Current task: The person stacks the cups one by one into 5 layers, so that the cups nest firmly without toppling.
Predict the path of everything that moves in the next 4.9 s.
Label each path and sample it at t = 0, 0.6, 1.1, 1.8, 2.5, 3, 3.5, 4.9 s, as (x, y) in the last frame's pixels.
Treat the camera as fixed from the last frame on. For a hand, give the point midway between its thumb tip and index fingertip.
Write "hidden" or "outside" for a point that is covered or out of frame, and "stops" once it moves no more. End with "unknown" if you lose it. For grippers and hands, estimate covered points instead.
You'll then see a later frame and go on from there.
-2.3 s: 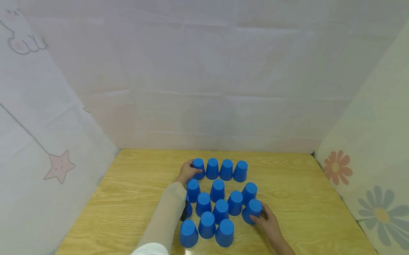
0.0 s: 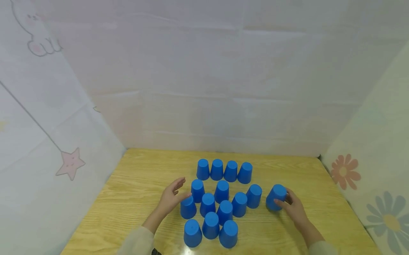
blue plastic cup: (276, 197) (272, 187) (269, 181) (265, 176) (263, 176) (261, 175) stops
left hand: (182, 185) (183, 193) (184, 197) (184, 198) (185, 199) (185, 200) (185, 200) (182, 201)
right hand: (273, 193) (268, 183) (266, 177) (262, 173) (260, 172) (259, 172) (258, 172) (261, 175)

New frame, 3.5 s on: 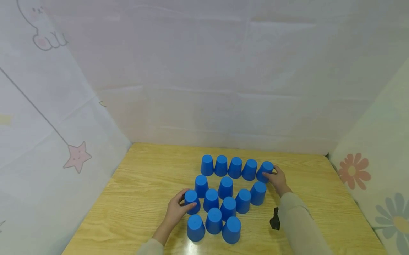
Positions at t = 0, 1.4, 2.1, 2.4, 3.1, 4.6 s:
blue plastic cup: (192, 202) (189, 203) (182, 197) (182, 191) (185, 174) (215, 152)
left hand: (188, 196) (185, 197) (178, 191) (177, 185) (180, 168) (211, 145)
right hand: (263, 169) (266, 173) (273, 185) (273, 191) (262, 206) (231, 221)

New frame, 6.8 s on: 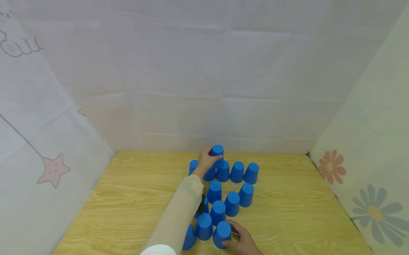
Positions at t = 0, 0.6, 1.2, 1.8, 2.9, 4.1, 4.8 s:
blue plastic cup: (222, 234) (224, 235) (228, 233) (233, 224) (243, 191) (240, 166) (238, 159)
left hand: (214, 151) (212, 149) (209, 148) (202, 151) (182, 179) (182, 218) (184, 225)
right hand: (217, 231) (219, 231) (222, 227) (230, 218) (240, 186) (237, 162) (234, 155)

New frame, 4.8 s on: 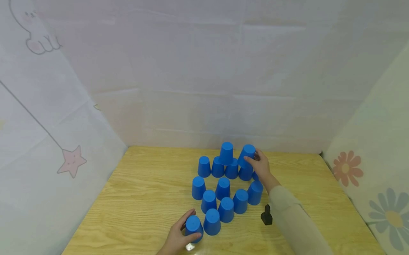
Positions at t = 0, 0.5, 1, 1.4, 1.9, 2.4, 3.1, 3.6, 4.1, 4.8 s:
blue plastic cup: (194, 229) (194, 229) (194, 229) (193, 226) (190, 219) (190, 207) (194, 187) (200, 174) (204, 162) (207, 154)
left hand: (192, 220) (190, 223) (190, 224) (188, 221) (186, 214) (186, 201) (189, 182) (195, 169) (201, 157) (203, 149)
right hand: (243, 152) (242, 152) (242, 152) (242, 153) (246, 155) (252, 163) (256, 175) (258, 183) (260, 190) (258, 203)

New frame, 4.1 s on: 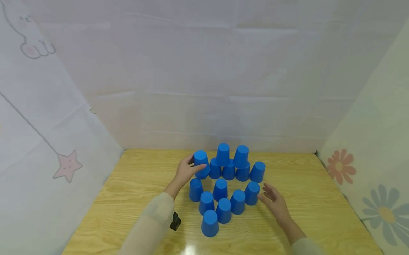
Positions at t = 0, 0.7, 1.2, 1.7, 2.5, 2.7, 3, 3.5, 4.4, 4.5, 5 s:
blue plastic cup: (201, 164) (204, 155) (205, 155) stops
blue plastic cup: (252, 193) (252, 193) (252, 193) (252, 193) (251, 193) (252, 193) (252, 193) (252, 191) (260, 182) (261, 180) (263, 168)
left hand: (198, 158) (199, 151) (201, 150) (203, 150) (203, 150) (203, 150) (203, 151) (201, 152) (188, 168) (188, 170) (190, 180)
right hand: (257, 190) (255, 202) (255, 198) (251, 194) (248, 190) (247, 189) (246, 188) (246, 187) (255, 177) (256, 175) (259, 164)

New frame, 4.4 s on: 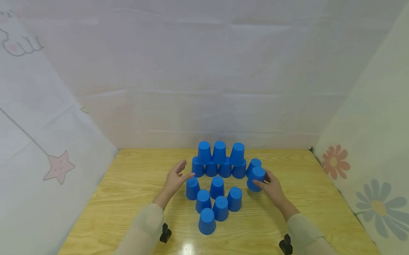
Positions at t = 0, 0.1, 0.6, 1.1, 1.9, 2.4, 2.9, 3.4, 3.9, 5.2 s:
blue plastic cup: (256, 179) (257, 178) (260, 165) (258, 158) (254, 156) (252, 155) stops
blue plastic cup: (193, 188) (193, 188) (193, 188) (193, 188) (193, 188) (193, 188) (194, 188) (194, 189) (192, 189) (192, 175)
left hand: (184, 167) (184, 169) (186, 179) (188, 182) (189, 184) (189, 184) (189, 185) (189, 186) (187, 183) (187, 170)
right hand: (251, 175) (252, 173) (255, 161) (253, 155) unknown

